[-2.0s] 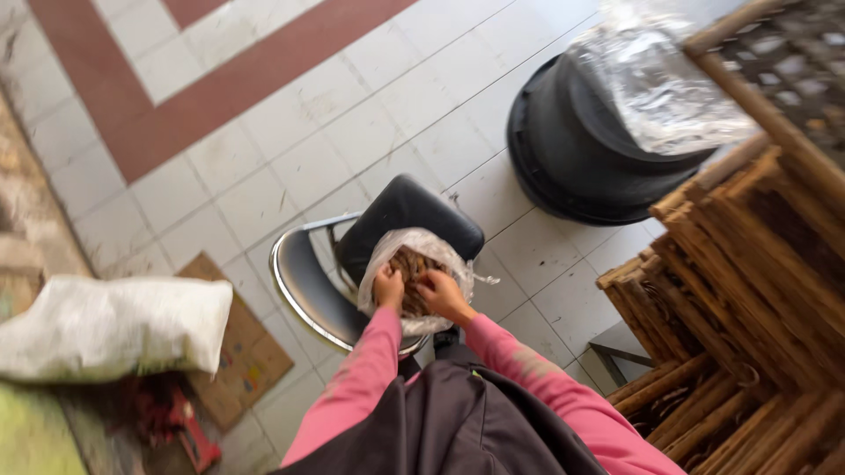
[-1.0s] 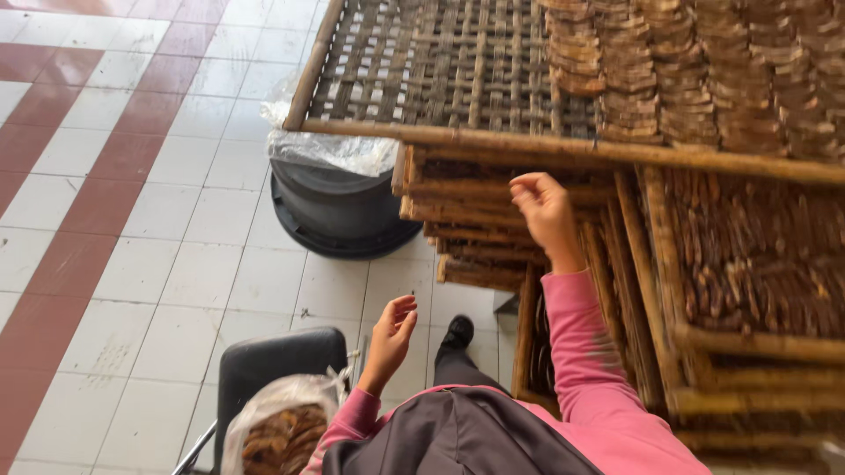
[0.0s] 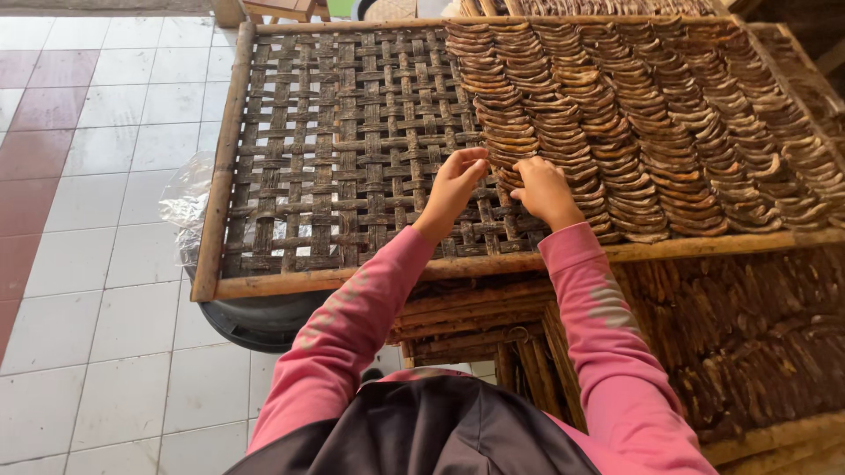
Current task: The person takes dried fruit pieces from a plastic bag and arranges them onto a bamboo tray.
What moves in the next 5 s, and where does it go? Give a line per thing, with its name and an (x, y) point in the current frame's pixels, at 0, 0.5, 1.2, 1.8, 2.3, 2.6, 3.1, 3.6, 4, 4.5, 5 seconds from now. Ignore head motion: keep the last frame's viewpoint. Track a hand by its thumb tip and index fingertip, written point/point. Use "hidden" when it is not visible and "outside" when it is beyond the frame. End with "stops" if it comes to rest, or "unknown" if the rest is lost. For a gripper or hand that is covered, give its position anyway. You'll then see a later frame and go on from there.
left hand: (481, 163)/(484, 153) (476, 146)/(480, 136) (431, 128)/(465, 132) (429, 132)/(461, 137) (431, 132)/(455, 134) (429, 133)/(454, 131) (440, 133)/(470, 138) (434, 132)/(461, 135) stops
right hand: (511, 194)/(515, 167) (509, 185)/(513, 171) (457, 138)/(466, 130) (469, 126)/(473, 116) (506, 150)/(507, 137) (485, 159)/(487, 149) (485, 116)/(485, 103) (496, 166)/(500, 156) (495, 135)/(500, 130) (482, 131)/(488, 116) (493, 162)/(498, 153)

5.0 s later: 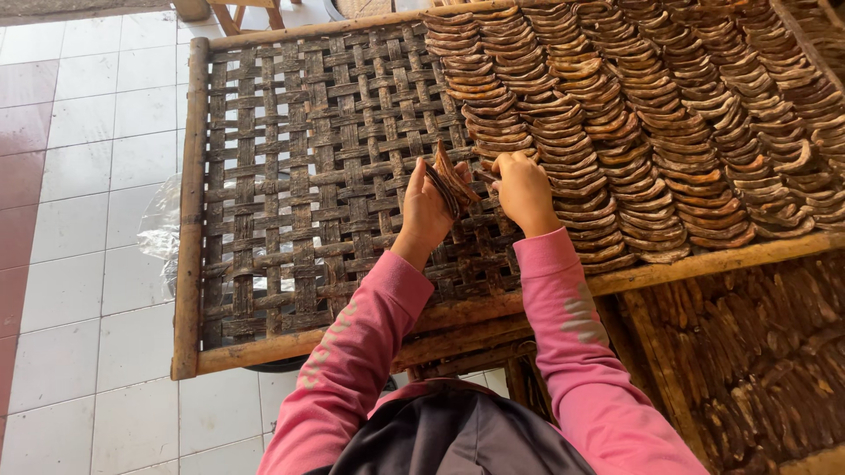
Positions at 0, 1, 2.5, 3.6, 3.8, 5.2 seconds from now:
bunch of dried fruit slices: (452, 182) (449, 184) (448, 180) (439, 180) (432, 180) outside
left hand: (416, 160)/(454, 158) (417, 162)/(451, 159) (416, 161)/(445, 155) (414, 157)/(439, 153) (405, 158)/(430, 155) outside
right hand: (491, 184)/(497, 173) (496, 179)/(501, 163) (513, 159)/(515, 142) (506, 160)/(506, 148) (476, 148)/(486, 144) outside

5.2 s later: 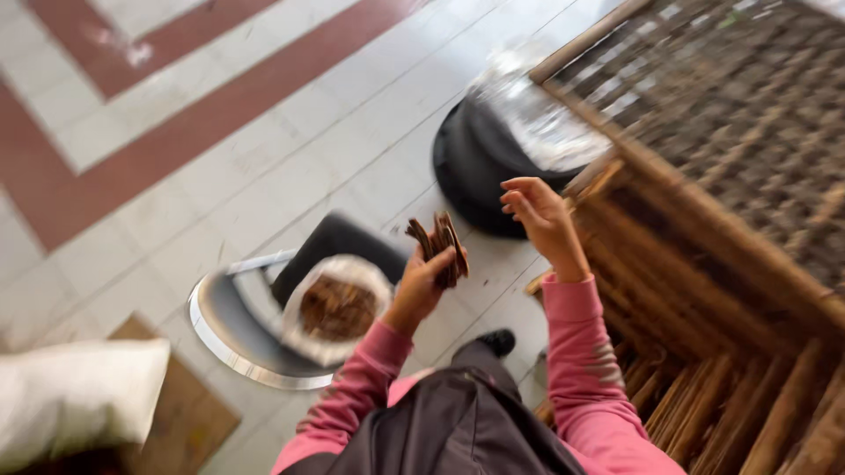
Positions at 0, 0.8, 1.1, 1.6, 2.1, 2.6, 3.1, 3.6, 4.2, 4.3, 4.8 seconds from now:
bunch of dried fruit slices: (440, 248) (283, 327) (324, 337) (276, 334) (285, 338) (290, 335) (304, 308) (330, 301) (311, 318) stops
left hand: (450, 249)/(446, 228) (279, 312)/(291, 310) (335, 327)/(333, 320) (288, 327)/(281, 324) (298, 335)/(292, 325) (304, 338)/(293, 325) (319, 313)/(303, 306) (339, 293)/(339, 294) (317, 320)/(303, 313) (318, 319)/(306, 312) (318, 313)/(314, 308)
right hand: (513, 193)/(506, 184) (345, 301)/(342, 296) (345, 305)/(338, 301) (353, 314)/(350, 302) (328, 305)/(328, 298) (327, 304)/(332, 299) (335, 294)/(338, 285) (344, 320)/(343, 310) (323, 317)/(319, 310) (323, 318)/(319, 312) (327, 310)/(327, 304)

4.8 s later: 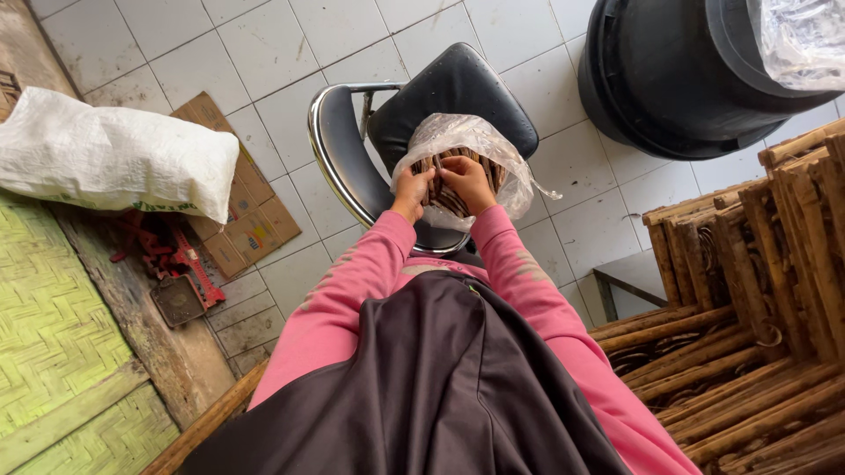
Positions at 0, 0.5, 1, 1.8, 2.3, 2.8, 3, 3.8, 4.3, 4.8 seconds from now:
bunch of dried fruit slices: (422, 170) (417, 171) (412, 173) (407, 174) (411, 172) (414, 172) (413, 173) (427, 172) (439, 180) (393, 161)
left hand: (433, 169)/(426, 161) (417, 166)/(410, 161) (415, 170)/(411, 165) (415, 174)/(416, 163) (418, 177)/(416, 170) (419, 175)/(414, 165) (417, 175)/(413, 165) (438, 181)/(424, 167) (455, 189)/(436, 170) (410, 165)/(386, 137)
right hand: (444, 169)/(443, 162) (450, 172)/(442, 164) (430, 174)/(435, 170) (423, 163)/(420, 166) (439, 155)/(437, 153) (443, 170)/(435, 169) (425, 180)/(426, 177) (448, 169)/(442, 169) (473, 174)/(465, 170) (426, 164)/(427, 159)

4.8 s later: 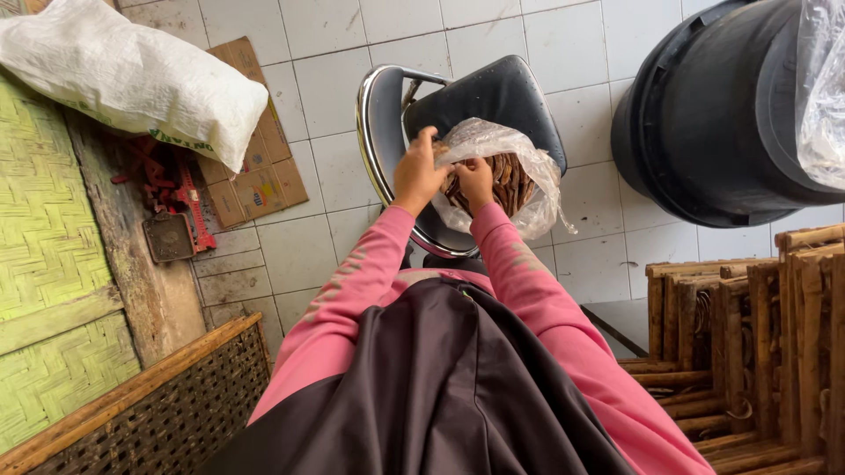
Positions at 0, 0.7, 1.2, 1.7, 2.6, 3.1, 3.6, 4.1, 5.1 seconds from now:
bunch of dried fruit slices: (433, 153) (430, 156) (432, 159) (432, 152) (472, 192) (476, 195) (483, 177) (489, 180) hidden
left hand: (449, 160)/(433, 128) (450, 165)/(428, 136) (441, 168)/(432, 142) (443, 165)/(430, 136) (492, 194)/(482, 185) (479, 173)/(486, 179) (500, 163)/(490, 162) (498, 166)/(482, 170) (529, 160)/(530, 152)
right hand: (456, 163)/(458, 159) (492, 161)/(490, 155) (450, 187)/(443, 179) (442, 169)/(443, 158) (501, 194)/(494, 188) (497, 200)/(498, 188) (507, 179)/(508, 168) (517, 181)/(524, 172) (537, 170)/(533, 164)

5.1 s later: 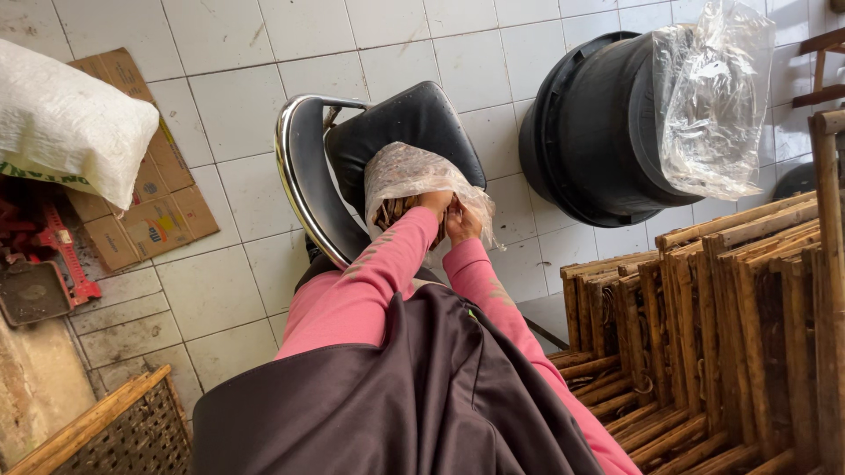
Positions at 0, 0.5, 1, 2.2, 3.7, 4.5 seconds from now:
left hand: (455, 183)/(455, 176) (452, 178)/(453, 185) (438, 185)/(429, 180) (462, 158)/(464, 171) (442, 183)/(441, 179) (437, 196)/(436, 197)
right hand: (464, 193)/(460, 187) (457, 192)/(454, 189) (435, 206)/(439, 195) (457, 184)/(455, 181) (443, 195)/(445, 187) (463, 213)/(469, 212)

